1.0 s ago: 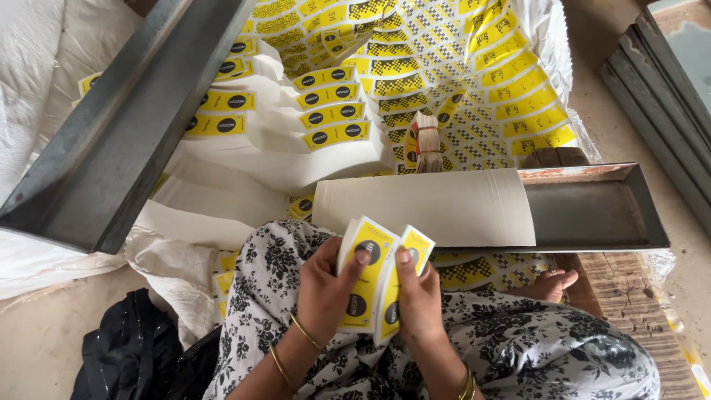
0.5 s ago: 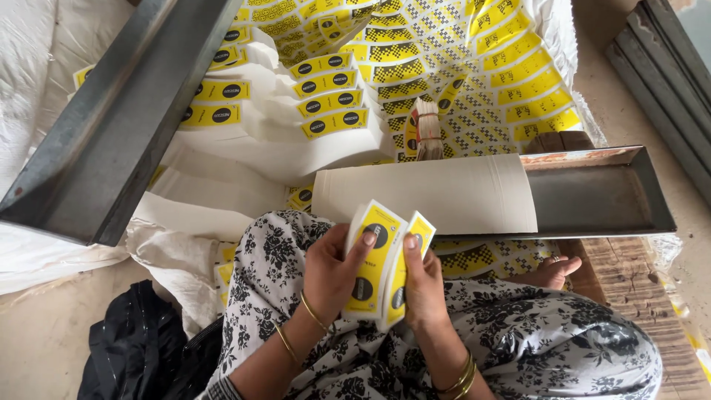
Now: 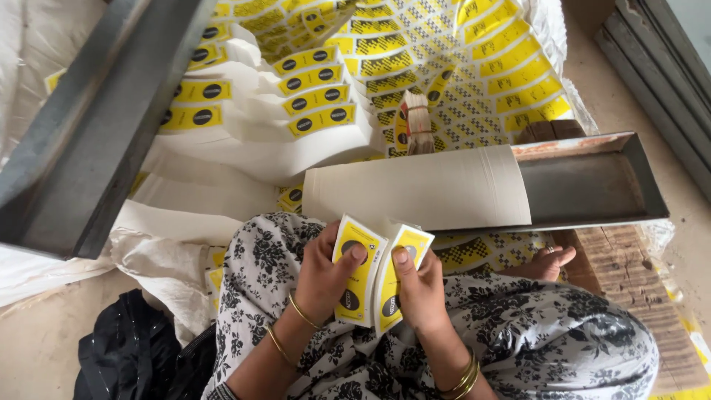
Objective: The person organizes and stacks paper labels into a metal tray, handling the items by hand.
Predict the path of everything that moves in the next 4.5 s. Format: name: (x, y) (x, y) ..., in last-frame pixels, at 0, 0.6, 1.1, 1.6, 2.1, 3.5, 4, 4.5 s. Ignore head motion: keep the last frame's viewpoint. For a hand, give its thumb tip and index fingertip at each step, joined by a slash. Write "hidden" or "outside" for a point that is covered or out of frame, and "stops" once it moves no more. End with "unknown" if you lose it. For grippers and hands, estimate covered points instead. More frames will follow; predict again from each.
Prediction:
stack of yellow and white paper labels: (378, 276) (379, 264) (397, 260) (418, 251) (241, 358) (244, 272) (257, 242) (288, 227)
left hand: (365, 247)/(368, 235) (356, 241)/(342, 257) (259, 209)/(282, 230) (410, 250)/(381, 197) (283, 332)/(269, 261) (238, 255)/(253, 239) (292, 226)/(274, 189) (317, 211)/(308, 191)
right hand: (401, 251)/(387, 244) (396, 240)/(382, 243) (412, 239)/(391, 248) (413, 252)/(377, 240) (314, 354)/(373, 239) (315, 286)/(326, 226) (311, 278)/(322, 230) (329, 245)/(342, 206)

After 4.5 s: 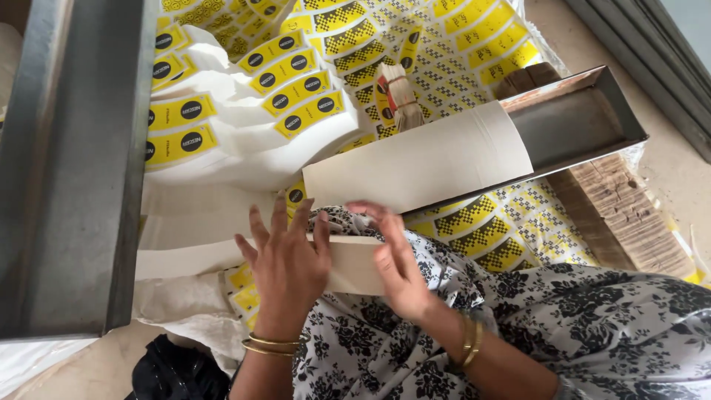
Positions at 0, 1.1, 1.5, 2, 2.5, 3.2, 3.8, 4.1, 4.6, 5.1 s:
stack of yellow and white paper labels: (353, 264) (303, 287) (350, 253) (606, 48) (567, 94) (582, 125) (582, 125) (582, 125) (585, 116) (565, 121)
left hand: (326, 220)/(308, 199) (198, 261)/(245, 198) (302, 270)/(319, 222) (460, 131)/(465, 85) (475, 165)/(482, 139) (451, 197)/(459, 185) (319, 168)/(317, 163) (495, 181)/(491, 156) (543, 168)/(529, 125) (539, 154)/(512, 102)
right hand: (361, 257)/(356, 210) (326, 292)/(333, 235) (342, 283)/(343, 223) (540, 124)/(566, 97) (510, 139)/(525, 121) (602, 139)/(601, 127) (618, 136)/(628, 126) (610, 135)/(629, 117) (531, 126)/(527, 123) (537, 136)/(527, 133)

